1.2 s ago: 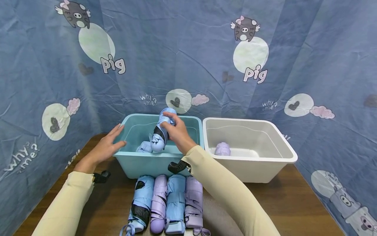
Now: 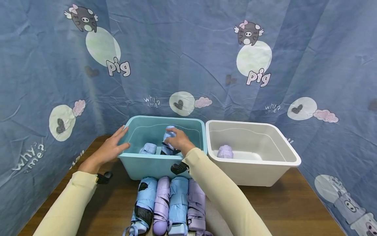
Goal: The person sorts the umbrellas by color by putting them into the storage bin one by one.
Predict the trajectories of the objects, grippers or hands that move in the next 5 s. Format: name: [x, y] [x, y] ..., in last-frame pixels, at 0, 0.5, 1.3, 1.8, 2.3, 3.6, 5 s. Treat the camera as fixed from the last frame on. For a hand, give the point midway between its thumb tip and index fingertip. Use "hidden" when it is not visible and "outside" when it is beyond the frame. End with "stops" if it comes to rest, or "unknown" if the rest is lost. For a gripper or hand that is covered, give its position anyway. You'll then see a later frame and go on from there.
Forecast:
right hand: [161, 134] [159, 128] [169, 133] [182, 153] [194, 171] [194, 187] [190, 190]

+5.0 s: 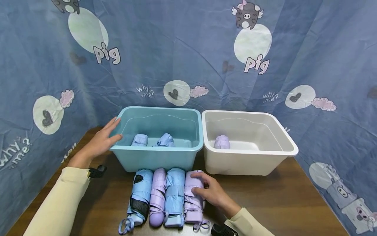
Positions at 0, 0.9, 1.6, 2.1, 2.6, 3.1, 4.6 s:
lavender folded umbrella with flat handle: [194, 196] [204, 197] [213, 196] [225, 180] [235, 152] [235, 132] [224, 136]
right hand: [186, 183] [198, 183] [207, 180] [219, 165] [231, 138] [230, 121] [218, 129]

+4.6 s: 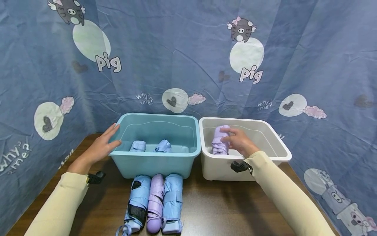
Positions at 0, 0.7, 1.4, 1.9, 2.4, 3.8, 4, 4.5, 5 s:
lavender folded umbrella with flat handle: [221, 141] [209, 147] stops
right hand: [215, 135] [217, 132] [216, 130] [210, 135] [204, 140] [181, 175] [180, 180] [175, 183] [170, 184]

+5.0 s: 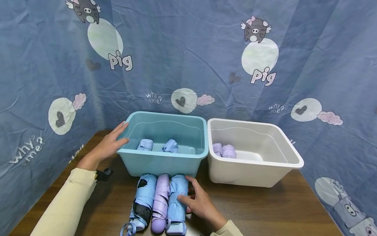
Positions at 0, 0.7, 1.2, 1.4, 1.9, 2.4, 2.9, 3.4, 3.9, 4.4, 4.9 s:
light blue folded umbrella with flat handle: [177, 204] [177, 203] [179, 204] [180, 203] [181, 204] [183, 202] [185, 203] [187, 202] [190, 184] [189, 152] [189, 134]
right hand: [177, 185] [172, 186] [175, 187] [176, 187] [176, 185] [178, 183] [179, 184] [182, 180] [185, 162] [185, 133] [186, 118]

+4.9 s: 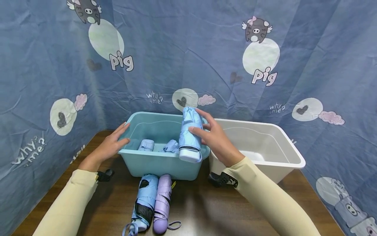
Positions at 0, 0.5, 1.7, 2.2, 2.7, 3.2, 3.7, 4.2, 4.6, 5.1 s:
light blue folded umbrella with flat handle: [191, 134] [186, 131] [186, 137] [189, 149] stops
right hand: [187, 119] [184, 116] [181, 127] [179, 130] [179, 128] [179, 127] [182, 132] [185, 138] [181, 150] [176, 163]

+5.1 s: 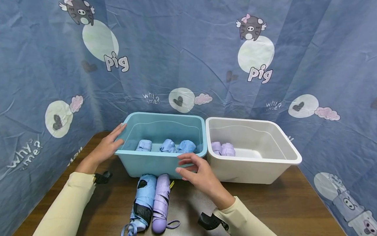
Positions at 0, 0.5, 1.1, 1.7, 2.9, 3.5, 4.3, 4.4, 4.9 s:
lavender folded umbrella with rounded handle: [161, 203] [161, 203] [161, 203] [160, 204] [166, 203] [177, 204] [193, 208] [195, 208] [206, 208]
right hand: [172, 163] [165, 174] [160, 184] [151, 185] [157, 192] [168, 193] [183, 196] [186, 196] [195, 196]

